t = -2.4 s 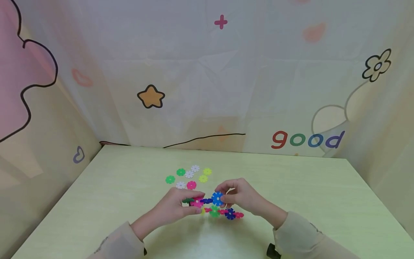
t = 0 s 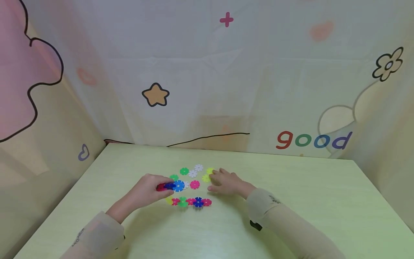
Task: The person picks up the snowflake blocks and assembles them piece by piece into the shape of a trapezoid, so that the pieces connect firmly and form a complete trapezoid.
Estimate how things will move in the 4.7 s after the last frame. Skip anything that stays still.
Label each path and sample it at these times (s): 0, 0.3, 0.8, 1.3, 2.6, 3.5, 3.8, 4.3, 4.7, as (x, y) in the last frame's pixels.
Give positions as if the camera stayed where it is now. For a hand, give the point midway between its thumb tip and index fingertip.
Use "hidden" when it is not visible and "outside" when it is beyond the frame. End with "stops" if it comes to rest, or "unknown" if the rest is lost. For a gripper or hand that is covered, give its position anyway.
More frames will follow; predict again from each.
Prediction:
multicolored snowflake block assembly: (179, 198) (180, 199) (184, 201) (186, 203) (205, 210) (209, 217) (211, 220) (214, 216) (208, 216)
light blue snowflake block: (179, 186) (180, 187) (184, 190) (186, 191) (206, 198) (208, 203) (211, 206) (211, 206) (204, 203)
yellow snowflake block: (211, 171) (219, 174) (230, 184) (231, 185) (224, 194) (218, 201) (220, 205) (218, 202) (213, 199)
left hand: (180, 186) (181, 187) (185, 189) (187, 191) (206, 196) (209, 200) (212, 203) (216, 203) (211, 201)
right hand: (212, 178) (218, 178) (231, 179) (232, 182) (226, 190) (220, 197) (221, 201) (220, 197) (218, 193)

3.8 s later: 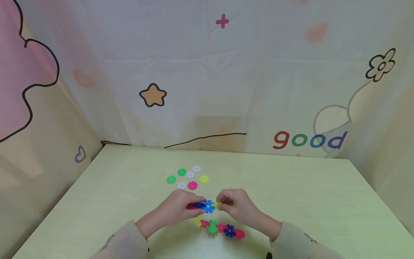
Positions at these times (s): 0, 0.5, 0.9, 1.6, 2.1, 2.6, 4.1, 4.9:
multicolored snowflake block assembly: (209, 220) (212, 217) (206, 216) (172, 203) (174, 204) (173, 206) (175, 207) (195, 214)
light blue snowflake block: (209, 206) (209, 206) (202, 204) (167, 191) (169, 191) (168, 193) (171, 194) (194, 201)
yellow snowflake block: (217, 205) (216, 202) (210, 199) (175, 187) (178, 188) (177, 190) (179, 191) (202, 198)
white snowflake block: (196, 168) (196, 168) (196, 168) (196, 168) (196, 168) (197, 169) (226, 188) (223, 190)
left hand: (209, 203) (214, 203) (208, 201) (176, 188) (177, 190) (177, 191) (179, 193) (199, 198)
right hand: (219, 201) (218, 197) (215, 193) (205, 178) (206, 175) (201, 176) (228, 185) (224, 184)

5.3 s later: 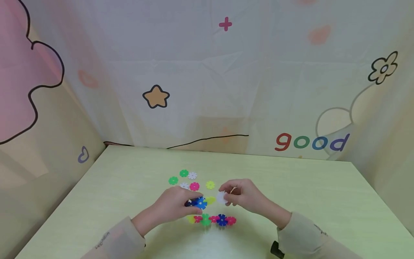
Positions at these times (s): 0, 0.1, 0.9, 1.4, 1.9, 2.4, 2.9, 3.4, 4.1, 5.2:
multicolored snowflake block assembly: (202, 214) (203, 214) (204, 213) (203, 214) (208, 211) (190, 207) (171, 201) (168, 202) (173, 204) (185, 209)
light blue snowflake block: (201, 203) (201, 204) (203, 206) (201, 207) (202, 208) (183, 200) (164, 193) (161, 194) (167, 196) (179, 200)
yellow snowflake block: (210, 201) (210, 201) (211, 204) (210, 204) (210, 204) (192, 196) (173, 190) (170, 191) (175, 193) (188, 197)
white snowflake block: (221, 197) (221, 197) (220, 201) (218, 202) (218, 203) (201, 195) (182, 188) (178, 189) (184, 191) (197, 195)
pink snowflake block: (194, 186) (194, 186) (194, 186) (194, 186) (194, 186) (194, 186) (194, 186) (199, 187) (221, 199) (222, 194)
left hand: (207, 201) (207, 201) (208, 204) (207, 205) (212, 203) (196, 197) (179, 191) (175, 191) (181, 193) (192, 197)
right hand: (223, 191) (223, 191) (222, 194) (220, 195) (220, 195) (220, 182) (206, 181) (204, 187) (225, 193) (224, 191)

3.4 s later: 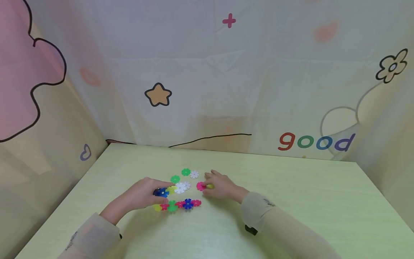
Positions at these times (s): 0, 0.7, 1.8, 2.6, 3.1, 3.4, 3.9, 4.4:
multicolored snowflake block assembly: (170, 201) (174, 204) (187, 208) (199, 214) (201, 217) (204, 219) (206, 222) (206, 223)
light blue snowflake block: (163, 193) (169, 195) (181, 200) (193, 205) (194, 207) (195, 208) stops
yellow snowflake block: (171, 190) (177, 192) (189, 196) (202, 203) (203, 204) (204, 206) stops
white snowflake block: (180, 188) (186, 191) (198, 195) (211, 202) (212, 204) stops
pink snowflake block: (201, 186) (223, 198) (224, 195) (222, 200) (222, 203) stops
left hand: (177, 190) (183, 192) (194, 196) (206, 202) (207, 204) (209, 205) (210, 208) (212, 206)
right hand: (206, 186) (227, 192) (227, 191) (224, 196) (224, 199) stops

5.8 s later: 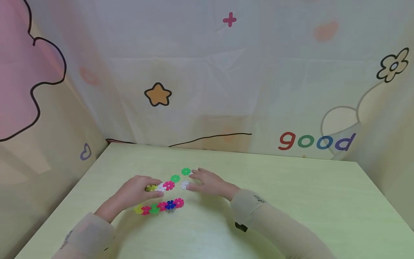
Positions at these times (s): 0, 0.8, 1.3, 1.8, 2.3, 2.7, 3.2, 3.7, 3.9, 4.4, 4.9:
multicolored snowflake block assembly: (154, 203) (155, 204) (156, 205) (156, 205) (161, 206) (162, 208) (169, 211) (181, 217) (185, 217) (189, 213) (193, 214)
yellow snowflake block: (151, 189) (153, 190) (154, 190) (155, 190) (159, 192) (161, 193) (167, 197) (179, 202) (183, 204) (187, 205) (192, 211)
white snowflake block: (160, 188) (162, 189) (163, 190) (164, 190) (169, 192) (170, 193) (177, 197) (189, 202) (193, 204) (197, 204) (202, 209)
pink snowflake block: (169, 186) (170, 187) (172, 187) (172, 188) (177, 190) (179, 191) (186, 196) (199, 201) (203, 202) (206, 202) (211, 209)
green snowflake block: (186, 171) (186, 171) (186, 171) (201, 190) (213, 207) (214, 207) (219, 208) (217, 200) (217, 201) (218, 203) (219, 209)
white snowflake block: (195, 173) hidden hidden (208, 180) stops
left hand: (170, 185) (171, 187) (172, 188) (173, 188) (177, 190) (179, 192) (185, 196) (197, 201) (201, 201) (203, 201) (206, 207)
right hand: (192, 178) (196, 182) (188, 178) (203, 191) (214, 199) (216, 203) (221, 200) (219, 195) (218, 195) (219, 195) (221, 202)

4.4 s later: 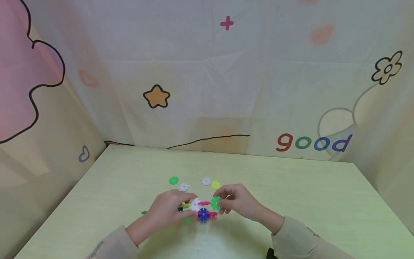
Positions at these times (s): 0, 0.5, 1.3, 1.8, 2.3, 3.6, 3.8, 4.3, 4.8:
multicolored snowflake block assembly: (187, 214) (191, 215) (193, 220) (194, 218) (177, 213) (169, 210) (169, 211) (176, 214) (183, 219)
yellow snowflake block: (186, 206) (191, 212) (193, 217) (184, 208) (175, 200) hidden hidden (174, 201) (182, 206)
white snowflake block: (195, 205) (200, 211) (202, 217) (201, 215) (183, 198) (174, 195) (174, 195) (181, 200) (189, 205)
pink snowflake block: (204, 204) (209, 210) (211, 217) (208, 212) (189, 195) (180, 192) (180, 192) (188, 197) (197, 202)
green snowflake block: (216, 204) (217, 210) (219, 217) (215, 211) (198, 193) (189, 190) (189, 191) (198, 196) (206, 202)
white snowflake block: (206, 181) (206, 181) (206, 181) (206, 181) (206, 181) (207, 181) (210, 184) (216, 191) (217, 199)
left hand: (201, 203) (205, 208) (207, 214) (211, 208) (196, 195) (188, 192) (188, 192) (195, 196) (202, 201)
right hand: (217, 196) (219, 203) (220, 209) (216, 202) (214, 182) (210, 179) (213, 180) (218, 186) (219, 193)

